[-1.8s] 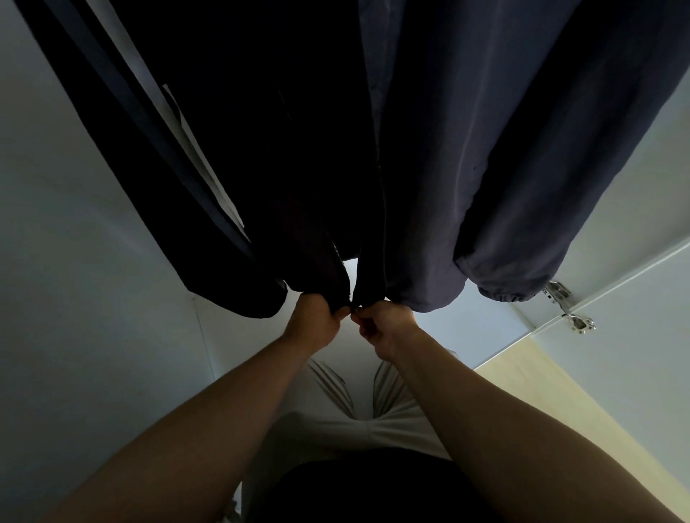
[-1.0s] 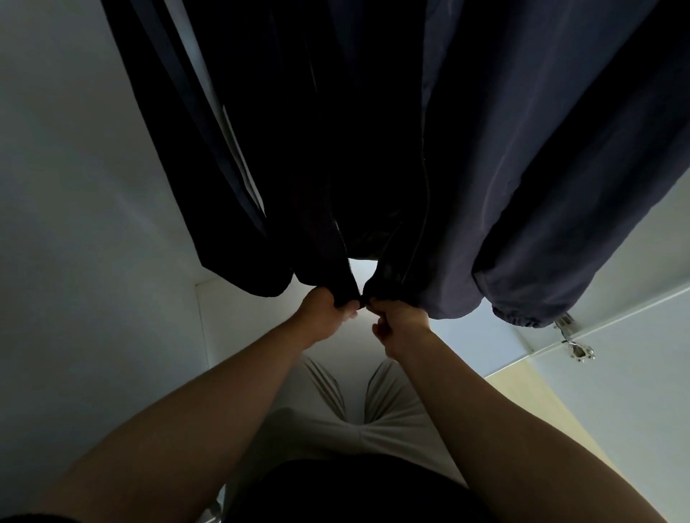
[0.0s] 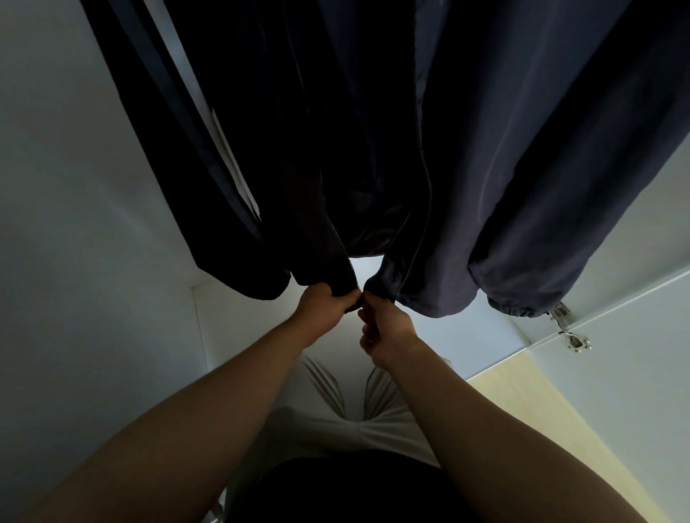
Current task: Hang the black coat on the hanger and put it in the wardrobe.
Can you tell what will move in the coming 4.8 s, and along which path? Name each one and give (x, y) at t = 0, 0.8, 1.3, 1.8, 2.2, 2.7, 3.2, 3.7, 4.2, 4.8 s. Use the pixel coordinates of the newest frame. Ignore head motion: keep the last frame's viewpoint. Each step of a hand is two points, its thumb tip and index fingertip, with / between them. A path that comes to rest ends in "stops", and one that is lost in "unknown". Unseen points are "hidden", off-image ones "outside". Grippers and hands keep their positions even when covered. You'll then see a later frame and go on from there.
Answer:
black coat with striped sleeves: (388, 124) (383, 126) (384, 128) (380, 130) (379, 130) (378, 126) (377, 108) (390, 90) (407, 78) (426, 39)
left hand: (357, 288)/(351, 291) (354, 288)/(340, 284) (357, 303)/(345, 288) (352, 308)/(347, 295) (349, 305)/(346, 299) (340, 301)/(332, 286) (333, 282)/(323, 272) (344, 258)/(330, 250) (340, 233)/(334, 252) (366, 162)/(345, 163)
right hand: (359, 298)/(358, 305) (366, 298)/(366, 310) (365, 307)/(368, 307) (362, 312)/(365, 311) (363, 308)/(362, 314) (351, 273)/(348, 283) (347, 259)/(349, 269) (345, 237)/(346, 250) (343, 176)/(346, 200) (375, 96)/(376, 126)

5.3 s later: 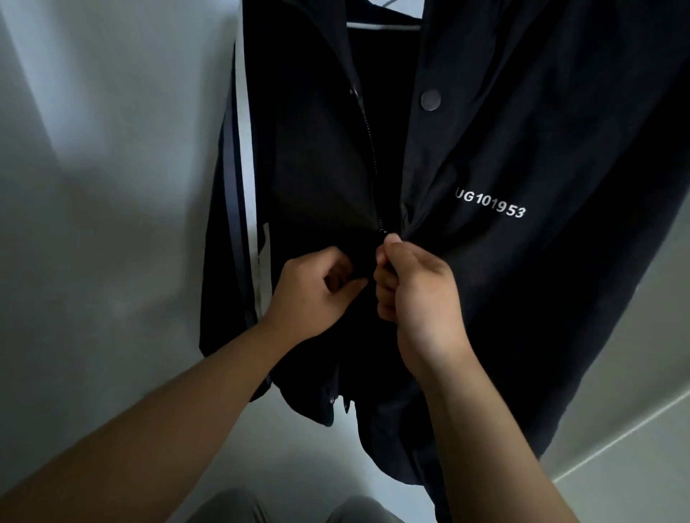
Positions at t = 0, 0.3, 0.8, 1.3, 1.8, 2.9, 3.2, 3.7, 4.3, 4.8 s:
black coat with striped sleeves: (404, 226) (400, 230) (398, 226) (400, 236) (397, 238) (407, 208) (402, 206) (380, 200) (384, 180) (393, 184)
left hand: (364, 279)/(349, 276) (376, 260)/(361, 266) (400, 200)/(379, 215) (390, 199)/(366, 211) (410, 181)/(370, 193) (427, 87)/(380, 98) outside outside outside outside
right hand: (387, 236)/(381, 265) (397, 224)/(393, 252) (419, 165)/(408, 197) (441, 64)/(413, 99) outside/(433, 41) outside outside outside outside outside

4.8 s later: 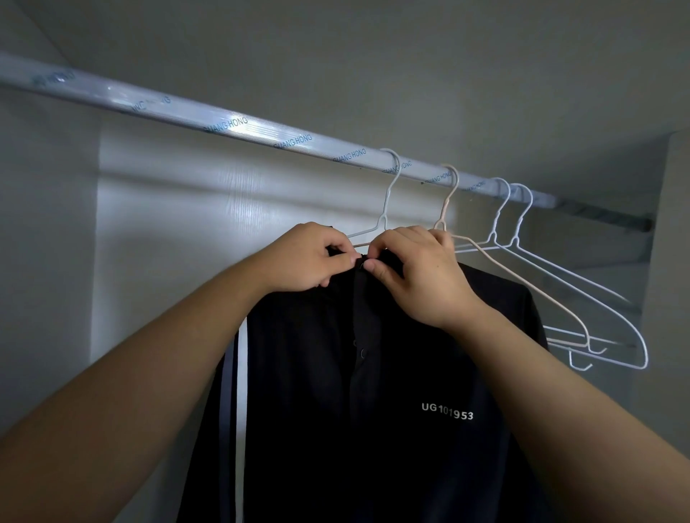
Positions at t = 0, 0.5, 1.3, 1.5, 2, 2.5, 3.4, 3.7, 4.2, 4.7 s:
black coat with striped sleeves: (367, 410) (358, 410) (362, 411) (362, 412) (359, 410) (361, 406) (360, 415) (368, 421) (372, 418) (393, 421)
left hand: (357, 256)/(357, 265) (356, 275)/(356, 271) (361, 280)/(363, 268) (363, 276)/(362, 269) (369, 270)/(365, 268) (367, 268)/(360, 266) (361, 271)/(355, 240) (347, 344)/(326, 346) (355, 343)/(330, 329) (371, 341)/(360, 328)
right hand: (367, 261)/(374, 258) (377, 260)/(380, 258) (367, 260)/(379, 252) (366, 262)/(379, 253) (373, 260)/(373, 252) (385, 262)/(374, 250) (401, 288)/(404, 265) (364, 359)/(383, 351) (389, 341)/(381, 344) (405, 340)/(395, 347)

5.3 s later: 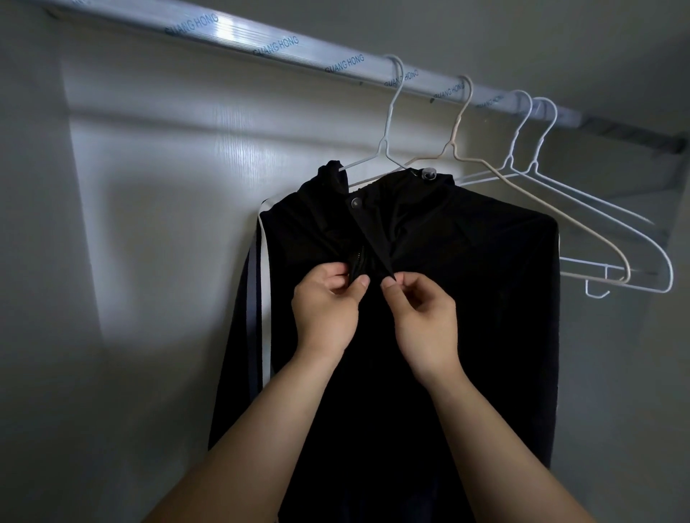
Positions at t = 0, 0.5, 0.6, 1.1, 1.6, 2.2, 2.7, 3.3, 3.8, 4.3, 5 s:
black coat with striped sleeves: (388, 356) (373, 355) (375, 355) (379, 353) (384, 355) (392, 361) (393, 349) (369, 405) (367, 420) stops
left hand: (365, 275)/(348, 265) (357, 293)/(351, 277) (359, 293)/(356, 278) (361, 284)/(364, 276) (348, 271)/(344, 275) (352, 277)/(351, 276) (328, 449)/(331, 456) outside outside outside outside
right hand: (389, 279)/(388, 282) (376, 297)/(367, 283) (377, 296)/(368, 282) (370, 291)/(373, 285) (371, 295)/(363, 280) (383, 307)/(375, 303) (380, 472)/(373, 471) outside outside outside outside

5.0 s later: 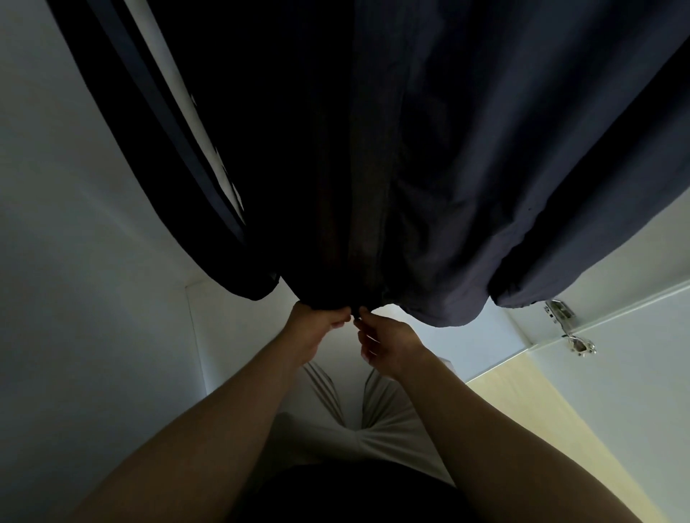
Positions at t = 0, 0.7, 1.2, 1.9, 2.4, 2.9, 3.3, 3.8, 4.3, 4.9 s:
black coat with striped sleeves: (372, 135) (371, 137) (372, 136) (394, 33) outside outside outside outside outside outside
left hand: (351, 312)/(347, 297) (350, 299)/(350, 301) (344, 298)/(342, 305) (338, 282)/(321, 281) outside outside outside unknown
right hand: (355, 312)/(354, 319) (355, 310)/(356, 312) (353, 314)/(352, 310) (368, 222)/(359, 241) outside unknown

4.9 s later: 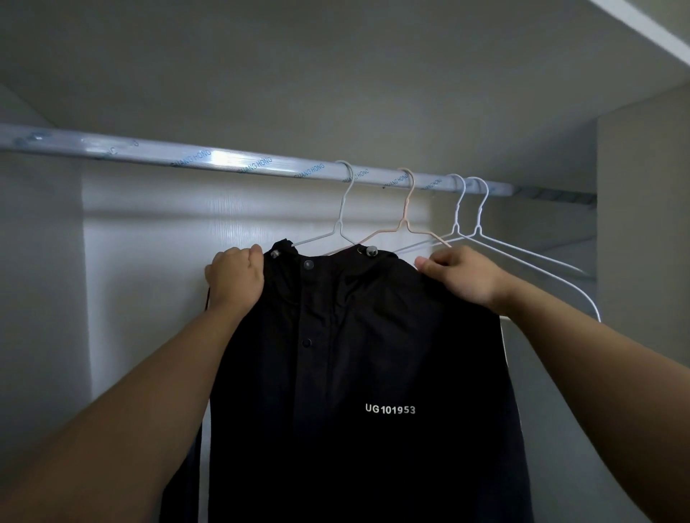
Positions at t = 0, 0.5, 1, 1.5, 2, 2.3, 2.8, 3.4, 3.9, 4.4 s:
black coat with striped sleeves: (345, 394) (342, 401) (355, 404) (351, 405) (352, 406) (363, 419) (313, 443) (105, 505) (89, 316) (89, 316)
white wire hanger: (339, 235) (339, 235) (339, 235) (339, 235) (339, 235) (338, 238) (258, 236) (69, 221) (78, 244) hidden
beige wire hanger: (415, 253) (415, 253) (415, 253) (415, 253) (415, 253) (415, 253) (415, 253) (415, 253) (418, 278) (426, 267)
left hand: (245, 253)/(246, 274) (244, 249)/(242, 276) (253, 255)/(248, 285) (226, 286)/(228, 315) (223, 303)/(211, 318) (289, 250)/(284, 233) (249, 210)/(257, 226) (76, 203)/(92, 219) (339, 246)/(339, 260) (439, 222)/(448, 223)
right hand: (414, 258)/(434, 287) (437, 267)/(455, 287) (458, 243)/(474, 284) (419, 264)/(437, 271) (434, 261)/(465, 283) (422, 265)/(441, 289) (323, 270)/(352, 304) (94, 286)/(133, 310) (420, 241)/(398, 269) (543, 293)/(526, 294)

